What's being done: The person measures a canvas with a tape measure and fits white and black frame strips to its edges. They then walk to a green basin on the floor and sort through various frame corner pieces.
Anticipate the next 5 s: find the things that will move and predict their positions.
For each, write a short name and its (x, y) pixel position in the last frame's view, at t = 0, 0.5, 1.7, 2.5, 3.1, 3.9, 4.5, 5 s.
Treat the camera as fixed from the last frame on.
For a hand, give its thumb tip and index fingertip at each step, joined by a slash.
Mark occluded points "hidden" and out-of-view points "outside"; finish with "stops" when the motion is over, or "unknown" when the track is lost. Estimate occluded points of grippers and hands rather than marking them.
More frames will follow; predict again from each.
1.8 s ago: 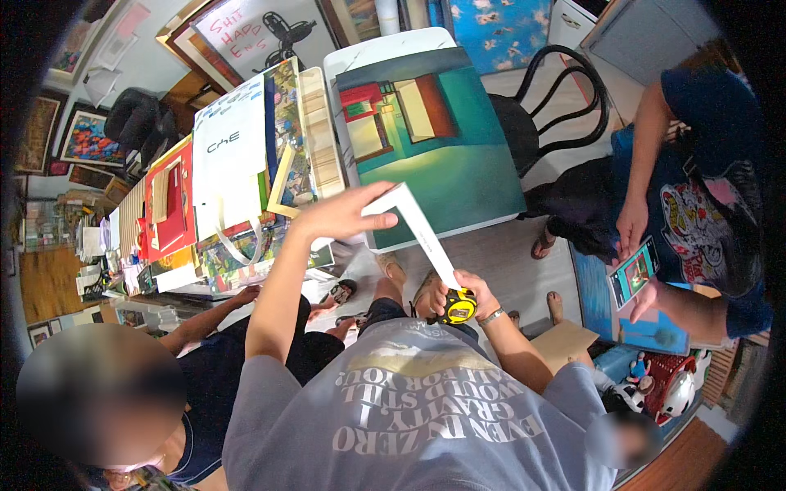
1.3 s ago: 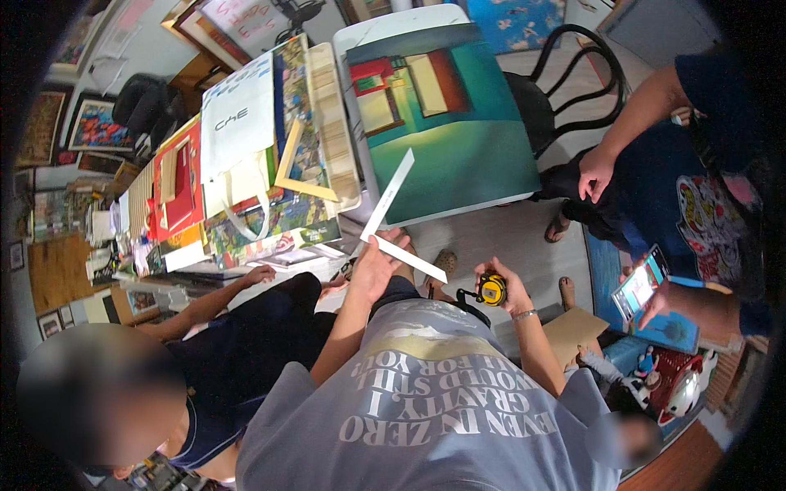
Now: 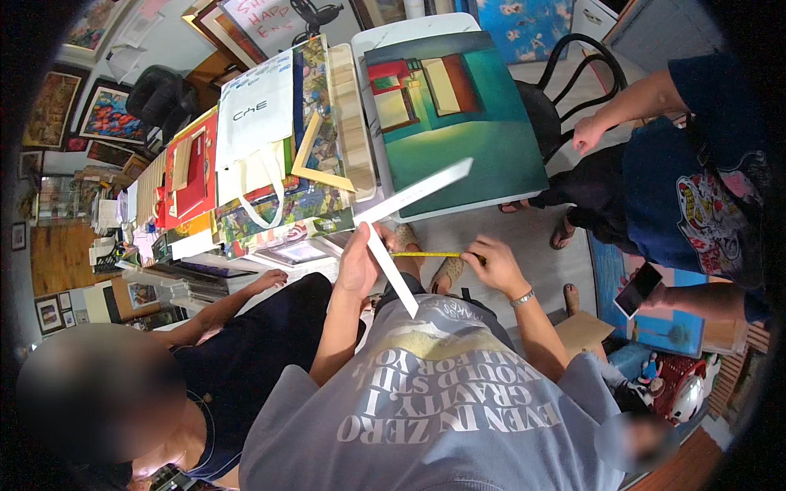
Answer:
white L-shaped frame corner sample: (366, 221) (363, 221) (392, 257) (409, 274) (398, 240) (397, 233) stops
yellow and black tape measure: (475, 259) (465, 283) (488, 292) (464, 277) (472, 278) hidden hidden hidden
left hand: (369, 224)/(390, 234) (358, 228)/(379, 226) (388, 255)/(409, 251) (405, 273)/(406, 269) (395, 238)/(395, 237) (392, 233)/(391, 230) stops
right hand: (460, 258)/(467, 252) (452, 271)/(452, 283) (480, 292)/(482, 277) (460, 255)/(456, 265) (463, 256)/(463, 263) (490, 320)/(497, 322) stops

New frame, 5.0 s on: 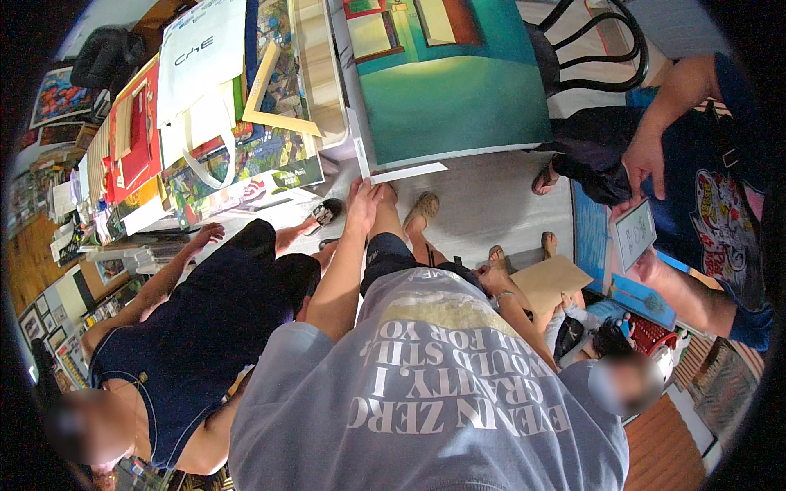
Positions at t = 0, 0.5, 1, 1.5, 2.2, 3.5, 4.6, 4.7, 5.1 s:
white L-shaped frame corner sample: (372, 178) (368, 178) (365, 179) (359, 205) (382, 198) (528, 214) (418, 207) (376, 207) (302, 239)
yellow and black tape measure: hidden hidden hidden hidden hidden (566, 301) (489, 277) (482, 266) (363, 110)
left hand: (366, 178)/(366, 173) (365, 180)/(365, 177) (359, 180)/(359, 176) (351, 208)/(352, 201) (371, 198)/(383, 188) (521, 231)/(534, 181) (404, 213)/(414, 187) (361, 215)/(369, 186) (293, 244)/(293, 222)
right hand: (471, 271)/(480, 272) (468, 270)/(476, 274) (465, 270)/(470, 275) (464, 256)/(468, 262) (461, 250)/(464, 257) (570, 278)/(579, 246) (507, 252)/(492, 240) (500, 234)/(482, 236) (370, 93)/(369, 82)

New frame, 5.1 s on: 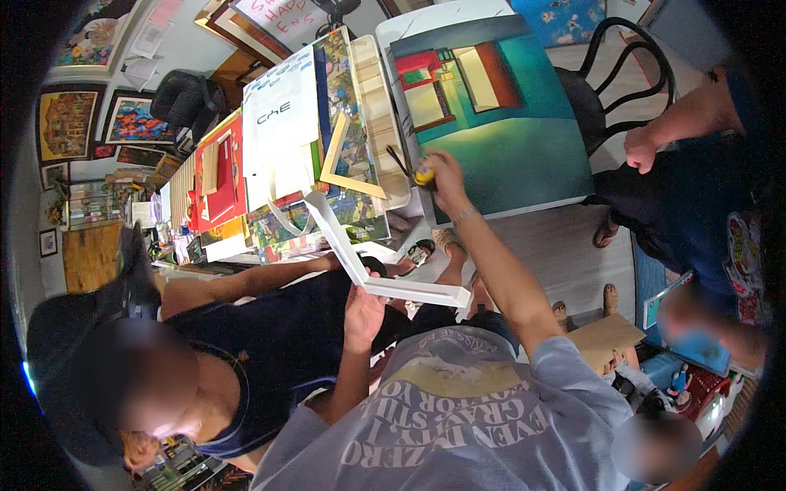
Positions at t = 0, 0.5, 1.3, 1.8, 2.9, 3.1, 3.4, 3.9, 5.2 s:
white L-shaped frame corner sample: (367, 284) (379, 286) (398, 268) (425, 277) (435, 251) (434, 252) (429, 254) (429, 239) (450, 280)
yellow and black tape measure: (424, 176) (389, 162) (386, 149) stops
left hand: (359, 288)/(361, 269) (374, 289)/(379, 274) (396, 272)/(400, 260) (425, 282)/(429, 271) (430, 252)/(434, 233) (430, 255)/(435, 234) (426, 260)/(431, 236) (423, 238)/(430, 233) (449, 284)/(442, 263)
right hand: (429, 160)/(428, 150) (389, 155)/(388, 146) (393, 138)/(394, 131) (601, 227)/(597, 223) (605, 204)/(604, 198) (610, 207)/(604, 198) (606, 208)/(607, 199) (603, 189)/(604, 181) (492, 281)/(482, 271)

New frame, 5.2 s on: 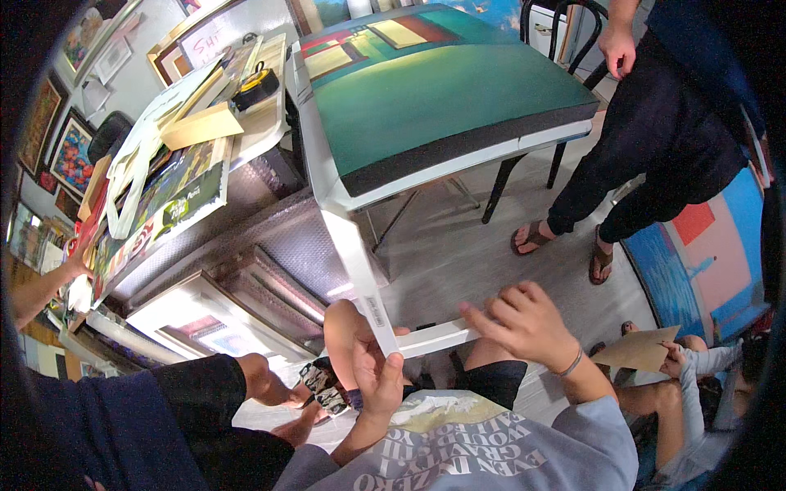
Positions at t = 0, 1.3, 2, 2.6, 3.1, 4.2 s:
white L-shaped frame corner sample: (393, 347) (340, 204) (339, 203) (340, 203) (346, 197) (352, 188)
left hand: (392, 355)/(369, 317) (366, 206)/(324, 181) (377, 208)/(326, 180) (382, 203)/(328, 179) (388, 203)/(334, 177) (380, 194)/(330, 170)
right hand: (488, 332)/(462, 309) (434, 188)/(424, 161) (472, 221)/(499, 196) (445, 325)/(447, 312) (445, 323)/(444, 308) (308, 251)/(339, 170)

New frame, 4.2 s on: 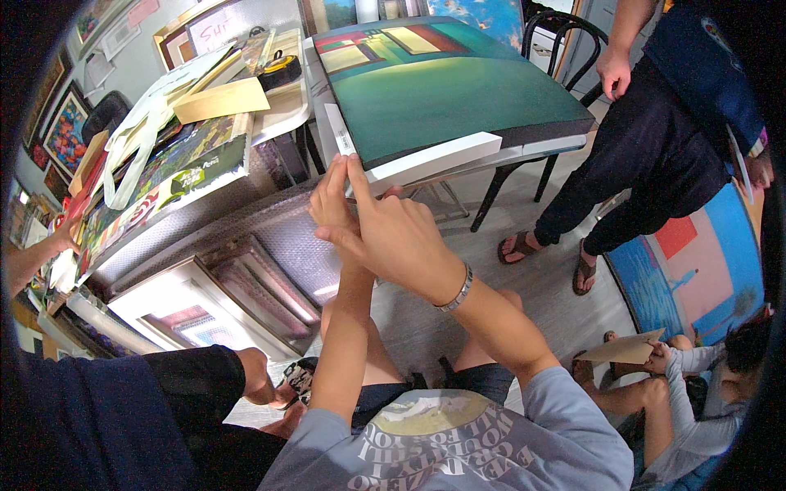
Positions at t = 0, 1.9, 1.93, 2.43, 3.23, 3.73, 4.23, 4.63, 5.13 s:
white L-shaped frame corner sample: (366, 179) (356, 184) (356, 184) (351, 184) stops
left hand: (391, 187)/(347, 159) (390, 188)/(338, 159) (388, 188)/(338, 159) (389, 187)/(328, 158) stops
right hand: (322, 235)/(358, 159) (485, 162)/(494, 149) (484, 161)/(491, 149) (486, 153)/(487, 144) stops

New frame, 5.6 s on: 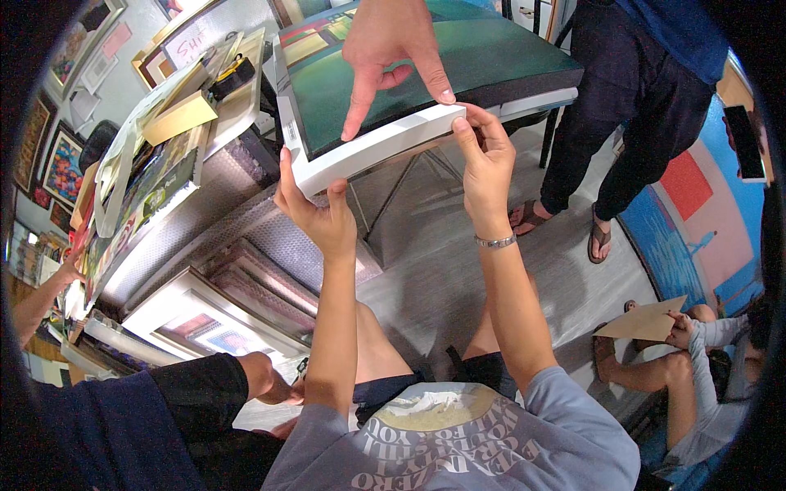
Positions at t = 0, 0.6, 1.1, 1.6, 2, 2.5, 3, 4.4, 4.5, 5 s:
white L-shaped frame corner sample: (309, 177) (308, 177) (313, 176) (311, 177) (310, 177) (333, 258) (304, 274) (294, 214) (296, 208) (312, 194)
left hand: (349, 177)/(283, 155) (349, 180)/(284, 156) (349, 177)/(284, 156) (349, 178)/(283, 156) (347, 181)/(283, 157) (370, 275)/(299, 234) (336, 281)/(292, 271) (315, 218)/(281, 198) (319, 212)/(287, 193) (334, 201)/(303, 178)
right hand: (457, 120)/(457, 108) (460, 120)/(459, 109) (460, 118)/(461, 110) (462, 120)/(460, 109) (460, 122)/(459, 108) (504, 179)/(500, 161) (498, 191)/(491, 171) (438, 173)/(452, 140) (439, 171)/(453, 143) (463, 138)/(458, 123)

